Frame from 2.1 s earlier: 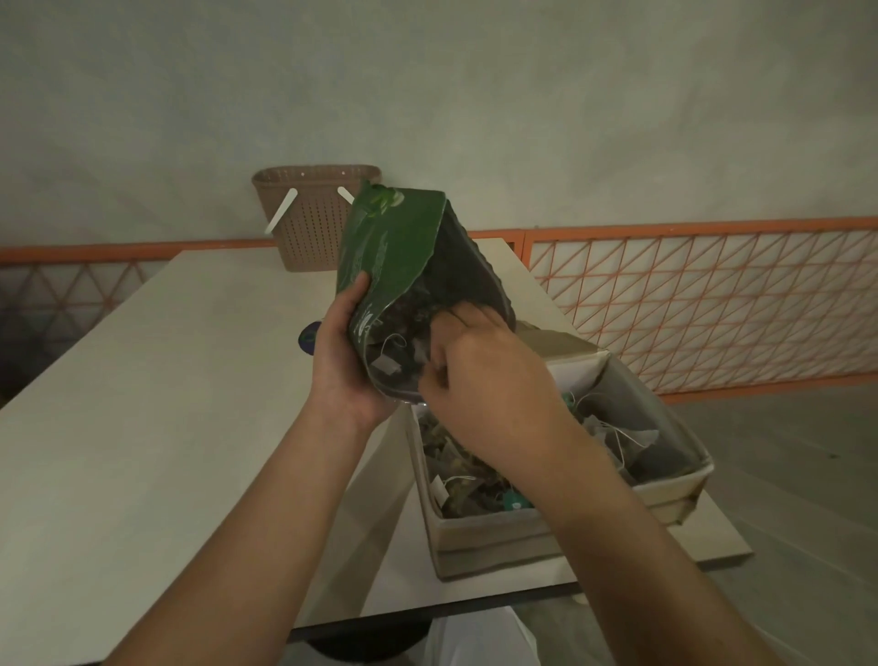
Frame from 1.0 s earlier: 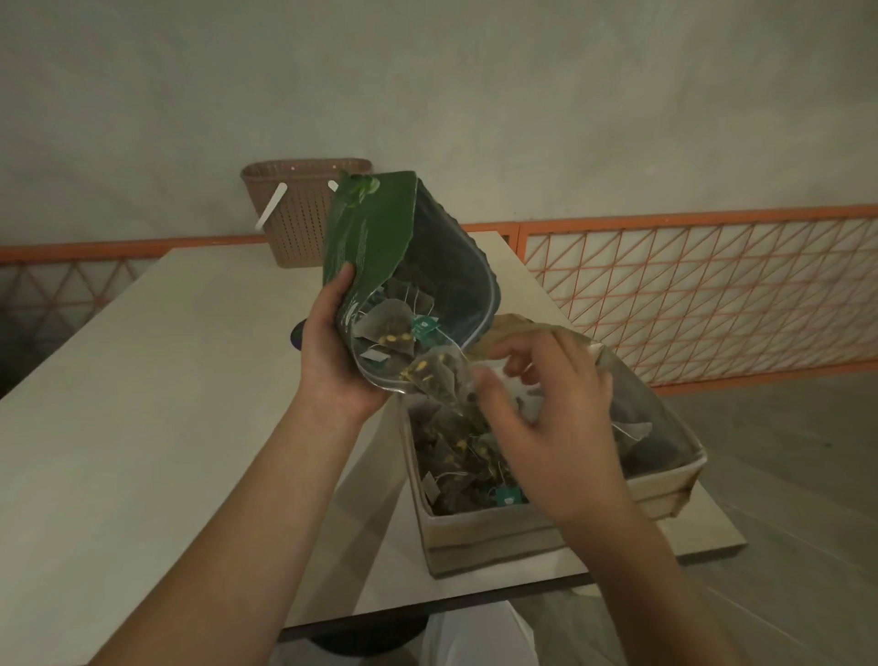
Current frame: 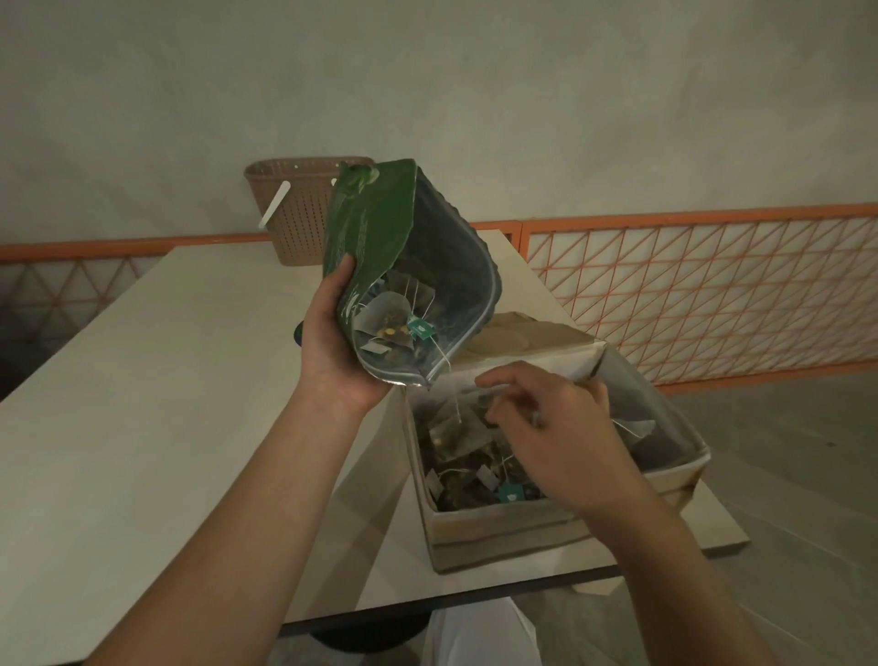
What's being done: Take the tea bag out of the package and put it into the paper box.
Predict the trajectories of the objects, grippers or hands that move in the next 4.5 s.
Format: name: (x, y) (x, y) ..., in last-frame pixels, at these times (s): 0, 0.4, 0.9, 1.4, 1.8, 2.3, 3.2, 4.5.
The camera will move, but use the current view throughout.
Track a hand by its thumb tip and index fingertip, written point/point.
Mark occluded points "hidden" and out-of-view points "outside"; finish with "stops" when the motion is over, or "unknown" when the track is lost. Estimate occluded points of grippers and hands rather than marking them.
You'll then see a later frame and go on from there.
pyramid tea bag: (457, 433) (460, 426) (536, 359) hidden hidden hidden hidden hidden
pyramid tea bag: (386, 323) (393, 322) (398, 333) (396, 329) (392, 336) (541, 308) hidden hidden
pyramid tea bag: hidden hidden hidden hidden hidden hidden (413, 296) (473, 275)
right hand: (491, 394)/(471, 375) (444, 354)/(450, 368) (581, 262)/(574, 266) (492, 364)/(499, 353) (419, 341)/(421, 318) (536, 302)/(548, 308) (511, 373)/(508, 355) (617, 219)/(596, 217)

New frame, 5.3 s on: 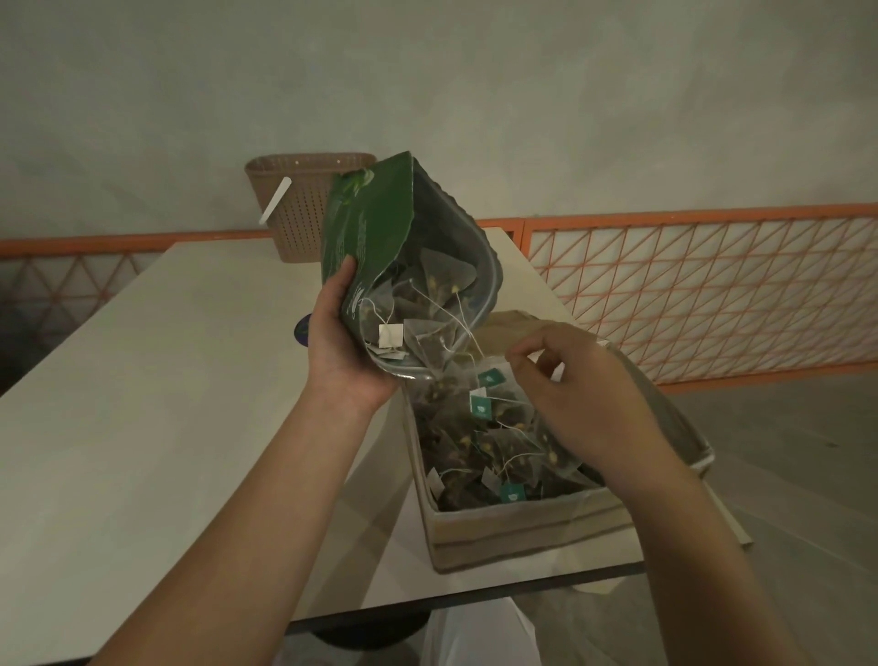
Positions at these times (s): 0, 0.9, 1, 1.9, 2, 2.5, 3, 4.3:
pyramid tea bag: (444, 389) (445, 392) (446, 391) (438, 391) (435, 391) (439, 391) (443, 385) (461, 465)
right hand: (514, 353)/(503, 355) (454, 352)/(471, 338) (463, 347)/(470, 343) (468, 381)/(462, 379) (466, 381)/(475, 391) (458, 387)/(487, 354) (497, 350)/(490, 377) (459, 394)/(477, 438)

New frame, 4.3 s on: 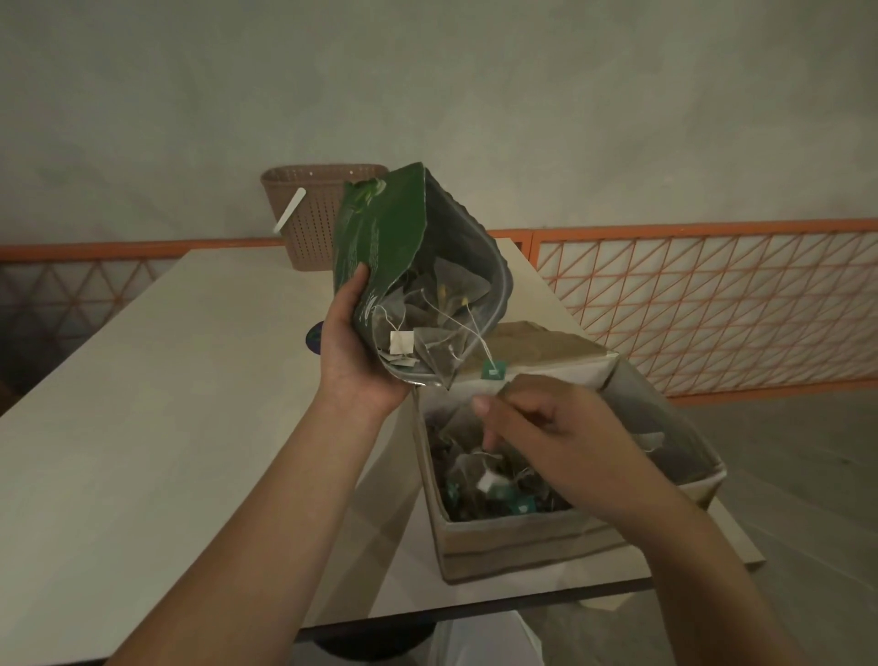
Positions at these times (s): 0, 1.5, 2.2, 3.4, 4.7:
pyramid tea bag: (461, 290) (458, 298) (533, 341) (554, 449) hidden
right hand: (473, 405)/(490, 449) (499, 320)/(494, 342) (597, 283)/(574, 300) (556, 481)/(534, 425) (510, 372)/(507, 377)

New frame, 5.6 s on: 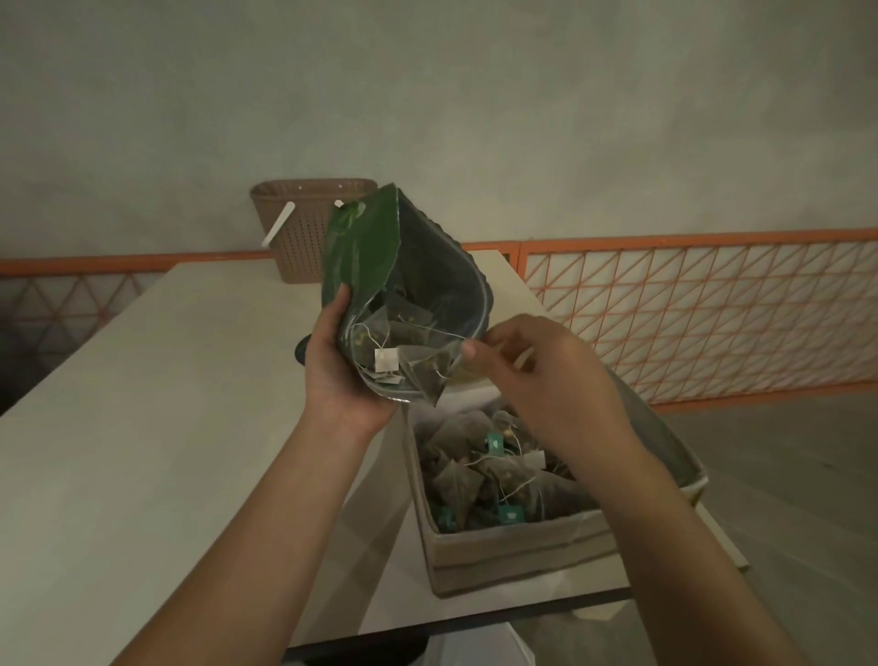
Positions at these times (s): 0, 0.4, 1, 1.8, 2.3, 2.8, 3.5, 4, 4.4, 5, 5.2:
green tea pouch: (403, 290) (402, 290) (379, 293) (378, 299) (375, 297) (379, 300) (372, 299) (387, 298) (393, 301) (397, 296) (393, 293)
pyramid tea bag: (407, 316) (447, 302) (436, 403) hidden hidden hidden hidden hidden hidden hidden hidden
pyramid tea bag: (428, 368) (428, 368) (406, 367) (433, 385) (451, 438) (447, 442) (447, 442) (447, 442) hidden hidden hidden
pyramid tea bag: hidden hidden hidden (378, 348) (373, 347) (377, 349) (386, 318) (518, 326) (479, 444) hidden hidden
pyramid tea bag: hidden hidden hidden hidden hidden hidden (372, 354) (382, 348) (388, 353) (392, 359) (384, 356)
left hand: (361, 290)/(409, 286) (358, 290)/(404, 281) (340, 290)/(388, 278) (335, 297)/(384, 285) (334, 297)/(383, 286) (334, 296)/(382, 285) (330, 302)/(385, 294) (341, 294)/(394, 284) (354, 298)/(399, 287) (348, 305)/(400, 296) (343, 302)/(392, 294)
right hand: (465, 342)/(483, 348) (520, 214)/(502, 225) (489, 352)/(474, 367) (445, 371)/(443, 375) (471, 403)/(464, 411) (438, 389)/(443, 397) (407, 306)/(417, 308) (533, 324)/(548, 329) (499, 407)/(493, 437) (396, 344)/(384, 330) (392, 350)/(396, 337)

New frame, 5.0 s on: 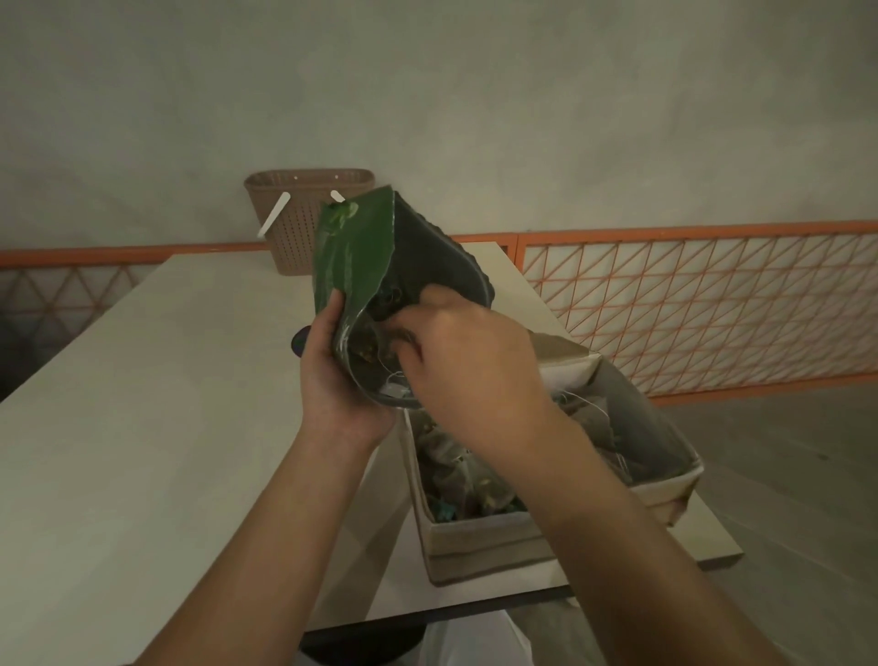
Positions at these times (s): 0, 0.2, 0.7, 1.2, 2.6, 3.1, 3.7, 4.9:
green tea pouch: (394, 286) (389, 283) (385, 285) (396, 287) (402, 289) (392, 284) (410, 298) (339, 280)
pyramid tea bag: (388, 349) (380, 346) (397, 342) (575, 331) hidden hidden hidden hidden
pyramid tea bag: (362, 345) (359, 344) (363, 340) (365, 333) (383, 340) (481, 330) (550, 408) hidden
pyramid tea bag: hidden hidden hidden hidden hidden hidden (399, 310) (344, 291)
left hand: (344, 295)/(396, 286) (339, 292)/(388, 284) (342, 290)/(398, 281) (352, 283)/(399, 271) (356, 292)/(402, 282) (349, 283)/(399, 274) (364, 287)/(407, 276) unknown
right hand: (391, 334)/(380, 319) (388, 340)/(392, 327) (417, 331)/(412, 325) (598, 309)/(586, 299) (400, 314)/(402, 311) (491, 278)/(477, 279) (556, 389)/(535, 386) (381, 232)/(373, 208)

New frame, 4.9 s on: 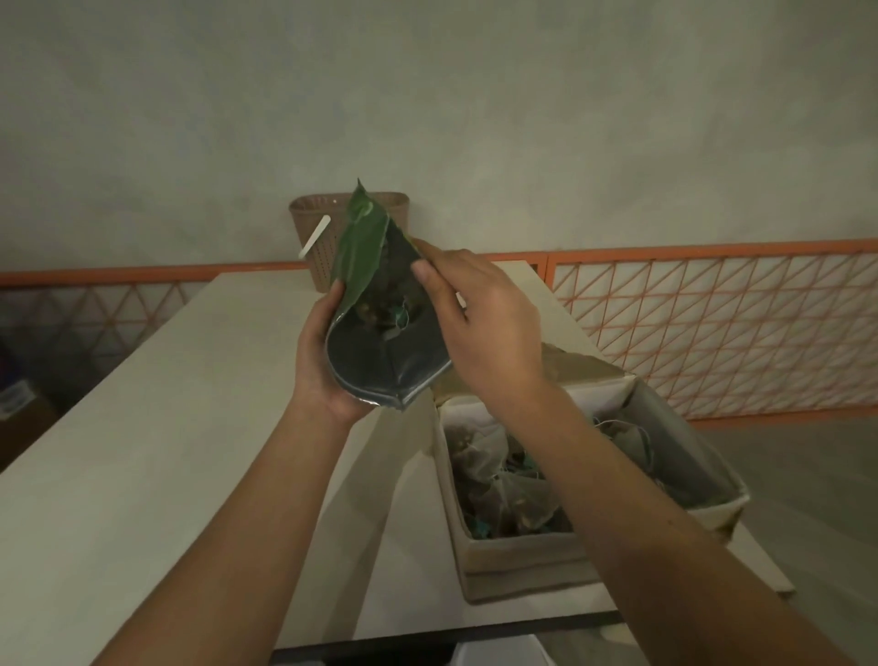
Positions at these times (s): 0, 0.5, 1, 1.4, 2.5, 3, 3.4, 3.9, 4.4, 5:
green tea pouch: (384, 302) (381, 291) (390, 272) (400, 299) (412, 321) (414, 307) (409, 307) (421, 313) (427, 314) (423, 307)
pyramid tea bag: (388, 313) (392, 335) (406, 339) (415, 363) (498, 453) hidden hidden hidden hidden hidden
pyramid tea bag: hidden hidden hidden (392, 333) (398, 362) (393, 359) (422, 349) (587, 316) (517, 439) hidden
pyramid tea bag: hidden hidden hidden hidden hidden hidden (398, 367) (411, 371) (425, 380) (442, 391)
right hand: (425, 258)/(416, 235) (435, 266)/(425, 228) (459, 259)/(450, 221) (422, 369)/(440, 325) (496, 414)/(481, 411) (406, 378)/(386, 327) (437, 357)/(444, 351) (612, 322)/(622, 325) (538, 411)/(534, 394) (461, 393)/(447, 379)

